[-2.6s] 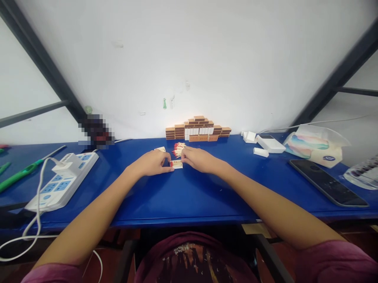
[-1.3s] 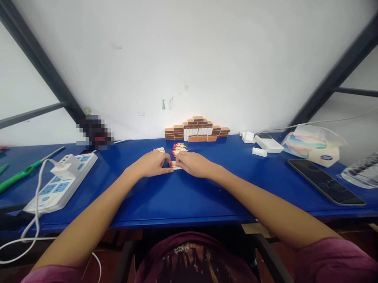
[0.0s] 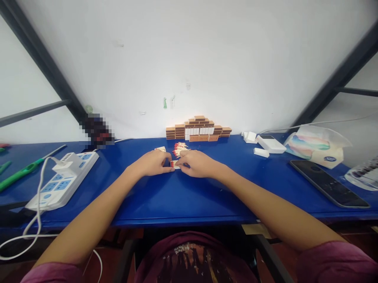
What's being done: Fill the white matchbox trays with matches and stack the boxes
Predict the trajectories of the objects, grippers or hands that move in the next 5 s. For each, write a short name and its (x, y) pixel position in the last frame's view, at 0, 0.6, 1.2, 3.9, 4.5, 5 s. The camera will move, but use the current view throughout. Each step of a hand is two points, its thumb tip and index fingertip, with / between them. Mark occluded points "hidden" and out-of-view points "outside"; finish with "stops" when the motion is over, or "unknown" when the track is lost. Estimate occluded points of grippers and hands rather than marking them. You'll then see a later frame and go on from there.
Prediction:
white matchbox tray with matches: (176, 165) (176, 165) (182, 157) hidden hidden (205, 154)
orange-brown matchbox sleeve: (227, 128) (227, 128) (227, 128) (244, 129) (240, 130) (233, 132)
orange-brown matchbox sleeve: (226, 132) (226, 132) (226, 132) (243, 134) (238, 135) (232, 137)
left hand: (174, 170)/(170, 165) (170, 164)/(165, 151) (161, 155)/(157, 152) (245, 132)/(239, 125) (243, 143)/(243, 131) (224, 143)/(223, 138)
right hand: (181, 166)/(180, 170) (179, 168)/(176, 160) (184, 162)/(186, 157) unknown

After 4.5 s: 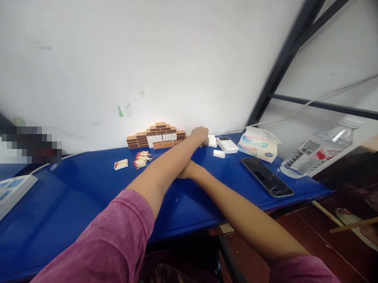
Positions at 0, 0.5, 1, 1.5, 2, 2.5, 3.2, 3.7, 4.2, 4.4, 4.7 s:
white matchbox tray with matches: hidden (168, 163) (164, 160) (159, 168) (158, 164) (158, 162) (158, 163) hidden hidden hidden hidden
orange-brown matchbox sleeve: (195, 138) (181, 143) (139, 169) (141, 171) (141, 168) (140, 168) (141, 168) (140, 165) (125, 145) (124, 138) (128, 137)
orange-brown matchbox sleeve: (195, 143) (183, 147) (146, 174) stops
left hand: (206, 148)/(206, 136) (178, 153)/(177, 148) (149, 177)/(149, 169) (148, 177)/(151, 164) (149, 174)/(150, 160) (147, 173)/(150, 161) (149, 175)/(150, 161) (151, 172)/(148, 158) (135, 150)/(132, 141) (132, 140)/(127, 135) (134, 140)/(128, 135)

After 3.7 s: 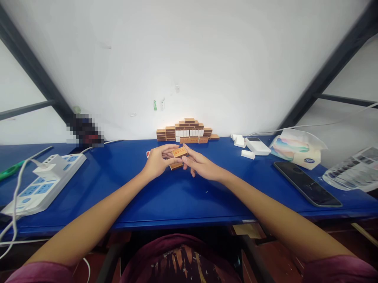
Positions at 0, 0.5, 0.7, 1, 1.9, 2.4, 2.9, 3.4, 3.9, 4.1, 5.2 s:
white matchbox tray with matches: (148, 154) (148, 154) (148, 154) (148, 154) (152, 154) (161, 155) (167, 159) (170, 157) hidden hidden hidden
orange-brown matchbox sleeve: (180, 152) (163, 133) (159, 128) stops
orange-brown matchbox sleeve: (176, 165) (176, 165) (176, 165) (176, 165) (177, 165) (180, 158) (179, 158) (180, 156) (176, 165) (177, 164) (168, 124)
left hand: (184, 160)/(180, 148) (168, 140)/(163, 132) (162, 131)/(157, 126) (163, 131)/(157, 126) (152, 157)/(149, 150) (159, 160)/(157, 155) (165, 166)/(165, 159) (167, 164)/(167, 156) (175, 175)/(175, 162) (177, 175)/(175, 164) (171, 128)/(166, 124)
right hand: (181, 158)/(180, 144) (185, 154)/(183, 142) (187, 157)/(184, 155) (185, 162)/(183, 162) (180, 170)/(180, 163) (182, 165)/(184, 157) (182, 164)/(183, 155) (182, 162)/(184, 153) (178, 171)/(176, 160) (178, 171)/(177, 159) (188, 155)/(188, 158)

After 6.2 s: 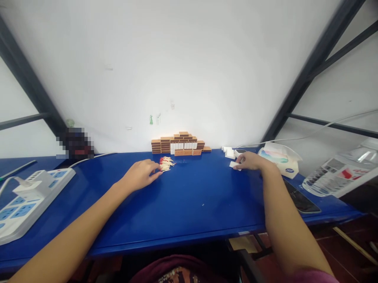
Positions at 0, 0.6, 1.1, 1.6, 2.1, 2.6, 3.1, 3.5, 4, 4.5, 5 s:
white matchbox tray: (234, 165) (174, 183) (172, 182) (165, 177) (165, 177) (165, 179) stops
white matchbox tray: (230, 153) (230, 152) (230, 152) (227, 152) (213, 148) (179, 175) (184, 177) (184, 177) (184, 177) hidden hidden
left hand: (161, 172)/(160, 171) (174, 190)/(172, 177) (173, 186)/(166, 183) (166, 182)/(162, 178) (166, 182)/(162, 178) (166, 183)/(162, 179) (163, 186)/(158, 179) (165, 187)/(160, 181) stops
right hand: (232, 166)/(237, 163) (203, 147)/(206, 146) (226, 150)/(232, 149) (223, 152)/(229, 149) (209, 148)/(210, 144) (180, 181)/(177, 171) (168, 170)/(169, 169) (169, 171)/(170, 172) (172, 168)/(173, 170) (171, 178)/(171, 179) (174, 175)/(173, 179)

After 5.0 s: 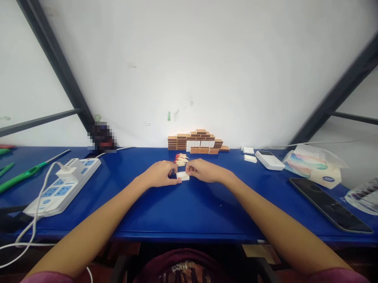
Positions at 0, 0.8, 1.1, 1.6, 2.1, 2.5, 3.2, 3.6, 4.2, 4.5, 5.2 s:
right hand: (190, 173)/(188, 176) (187, 173)/(187, 176) (188, 165)/(189, 166) (184, 166)/(184, 167) (186, 167)/(188, 168) (185, 172)/(187, 172) (186, 166)/(185, 166) (184, 166)/(185, 167) (185, 172)/(187, 173) (184, 174)/(186, 174) (184, 165)/(183, 165)

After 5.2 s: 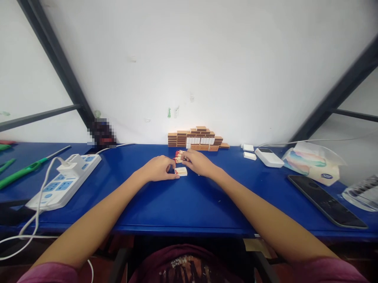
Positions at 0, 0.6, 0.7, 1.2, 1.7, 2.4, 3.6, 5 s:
right hand: (184, 162)/(183, 162) (188, 163)/(189, 165) (189, 162)/(190, 164) (191, 162)/(191, 163) (191, 168)/(189, 169) (192, 170)/(191, 169) (187, 165)/(189, 167) (182, 161)/(180, 164)

